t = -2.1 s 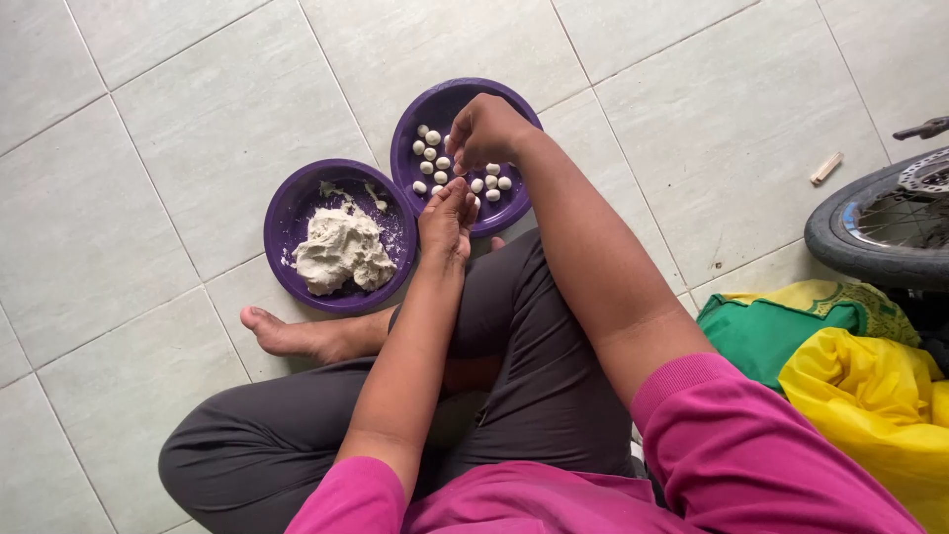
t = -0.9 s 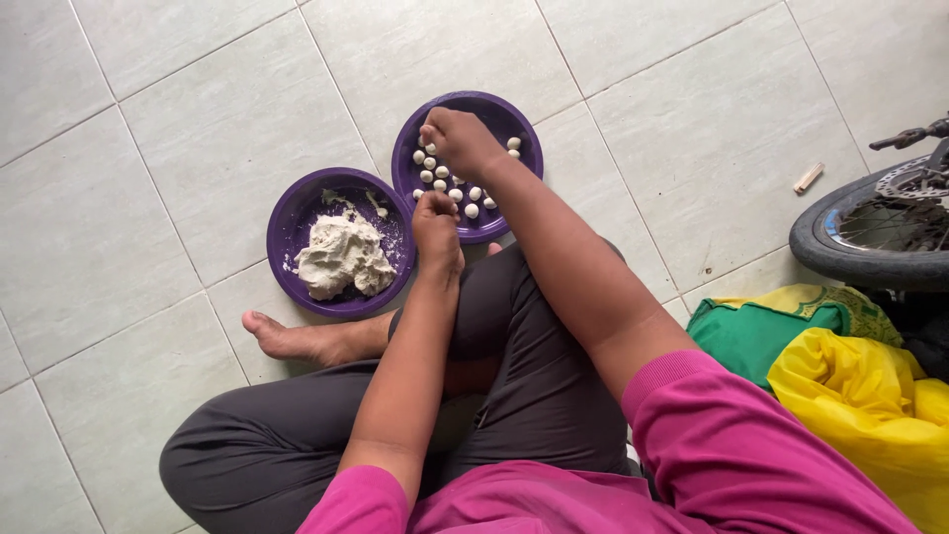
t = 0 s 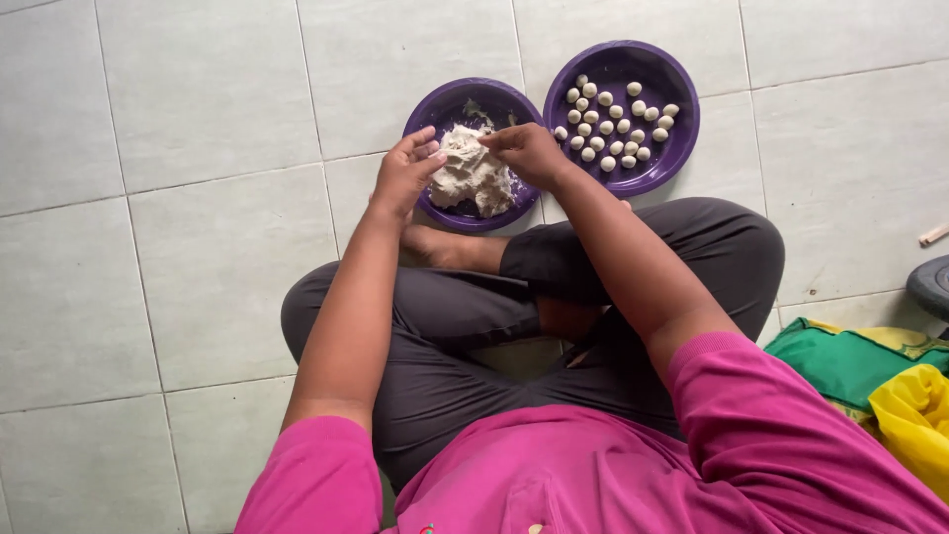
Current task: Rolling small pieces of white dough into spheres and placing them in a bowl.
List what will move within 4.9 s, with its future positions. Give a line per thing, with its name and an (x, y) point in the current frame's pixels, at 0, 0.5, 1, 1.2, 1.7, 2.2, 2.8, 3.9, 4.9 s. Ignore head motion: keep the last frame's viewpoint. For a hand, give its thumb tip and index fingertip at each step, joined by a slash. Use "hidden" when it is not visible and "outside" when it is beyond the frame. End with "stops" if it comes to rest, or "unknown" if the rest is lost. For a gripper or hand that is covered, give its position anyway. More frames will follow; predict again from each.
left hand: (446, 158)/(432, 130) (462, 204)/(446, 156) (456, 241)/(441, 203) (452, 241)/(437, 204) stops
right hand: (490, 154)/(479, 143) (481, 178)/(476, 158) (469, 207)/(464, 197) (469, 210)/(462, 206) (470, 212)/(466, 208) (474, 213)/(468, 210) (473, 206)/(471, 205) (474, 207)/(475, 205) (479, 217)/(475, 218)

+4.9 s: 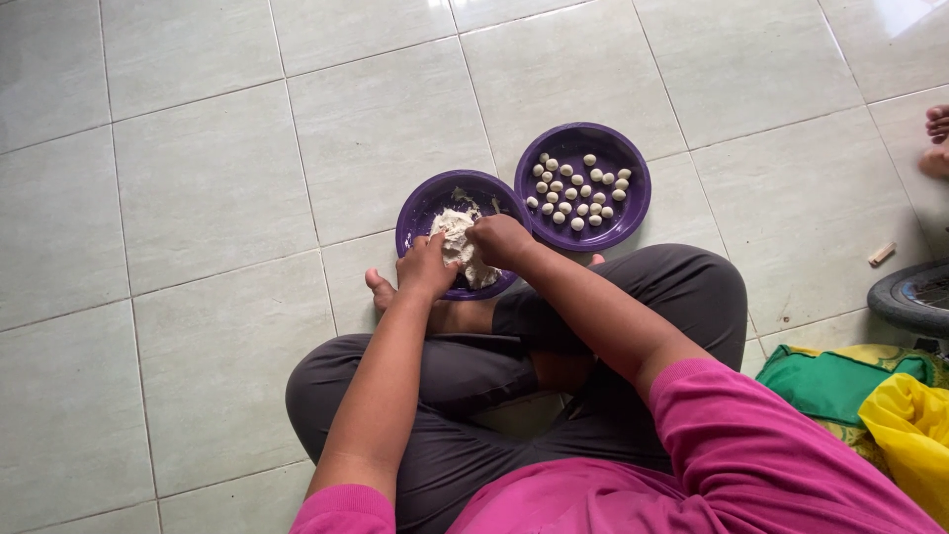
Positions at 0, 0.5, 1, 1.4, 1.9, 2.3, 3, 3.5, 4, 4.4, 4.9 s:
right hand: (482, 244)/(478, 245) (486, 246)/(484, 246) (484, 237)/(485, 238) (491, 233)/(491, 232) (485, 253)/(491, 241) (485, 249)/(493, 244) (482, 248)/(493, 244) (485, 246)/(491, 243) (478, 232)/(486, 234) (471, 235)/(475, 235) (461, 229)/(462, 225)

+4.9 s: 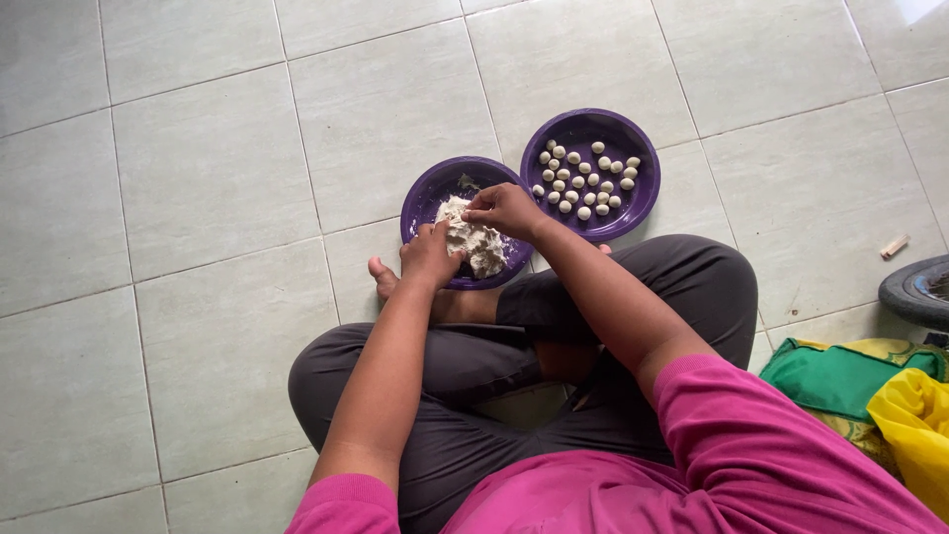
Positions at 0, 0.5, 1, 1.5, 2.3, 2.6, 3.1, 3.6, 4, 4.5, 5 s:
left hand: (463, 254)/(447, 224) (456, 219)/(449, 200) (467, 223)/(460, 215) (460, 214)/(451, 205) (464, 213)/(453, 203) (460, 211)/(453, 204) (468, 221)/(455, 212) (466, 220)/(459, 216) (467, 221)/(460, 216) (469, 229)/(462, 223) (465, 228)/(461, 226)
right hand: (465, 216)/(466, 212) (463, 225)/(460, 202) (455, 226)/(456, 207) (457, 220)/(457, 198) (456, 220)/(454, 194) (456, 226)/(455, 197) (456, 230)/(454, 209) (460, 230)/(462, 217) (456, 228)/(458, 217) (461, 234)/(465, 224) (464, 232)/(470, 224)

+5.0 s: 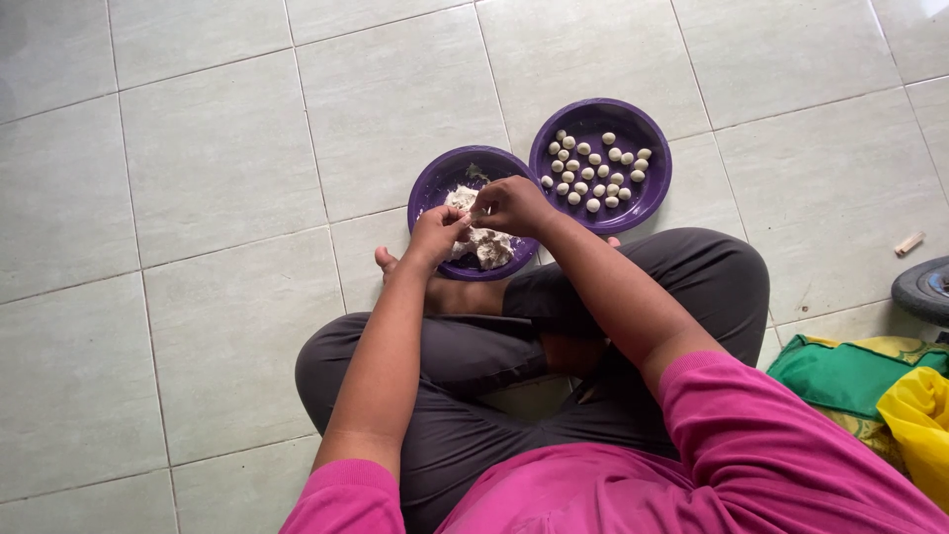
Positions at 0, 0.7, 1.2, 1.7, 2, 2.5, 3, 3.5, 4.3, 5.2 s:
left hand: (472, 219)/(468, 218) (474, 216)/(472, 217) (482, 221)/(471, 203) (474, 228)/(472, 219) (472, 229)/(469, 222) (467, 227)/(463, 222) (463, 233)/(462, 222) (480, 225)/(470, 204) (479, 214)/(465, 196) (490, 228)/(480, 189)
right hand: (470, 223)/(477, 215) (474, 207)/(474, 197) (473, 207)/(473, 201) (476, 215)/(476, 209) (488, 211)/(485, 206) (477, 211)/(484, 190) (474, 214)/(483, 208) (475, 207)/(474, 201) (473, 215)/(470, 201) (487, 236)/(489, 218)

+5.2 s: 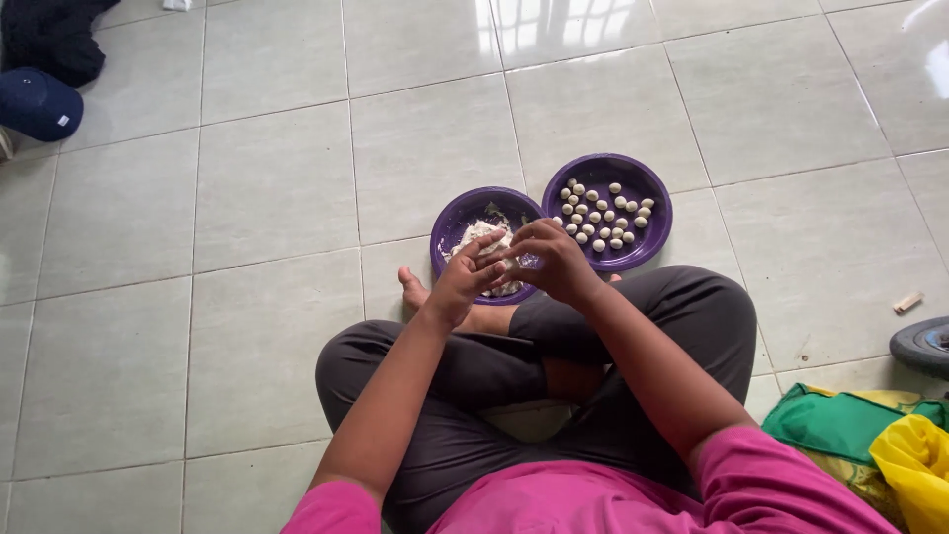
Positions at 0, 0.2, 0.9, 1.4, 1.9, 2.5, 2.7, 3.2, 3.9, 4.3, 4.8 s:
small piece of white dough: (497, 255) (504, 282) (499, 285) (493, 287) (492, 285) (500, 282) stops
left hand: (510, 265)/(503, 231) (514, 290)/(509, 261) (502, 286)/(498, 263) (505, 288)/(494, 268) (506, 288)/(497, 261) (509, 291)/(495, 262) (506, 287)/(493, 259) (517, 296)/(502, 262) (512, 294)/(499, 265) (513, 292)/(502, 261) (507, 288)/(495, 260)
right hand: (506, 273)/(509, 257) (504, 296)/(515, 281) (504, 292)/(505, 283) (497, 300)/(495, 287) (494, 295)/(496, 279) (501, 287)/(502, 282) (498, 293)/(499, 278) (507, 289)/(510, 281) (500, 291)/(507, 275) (505, 289)/(513, 281) (508, 284)/(512, 280)

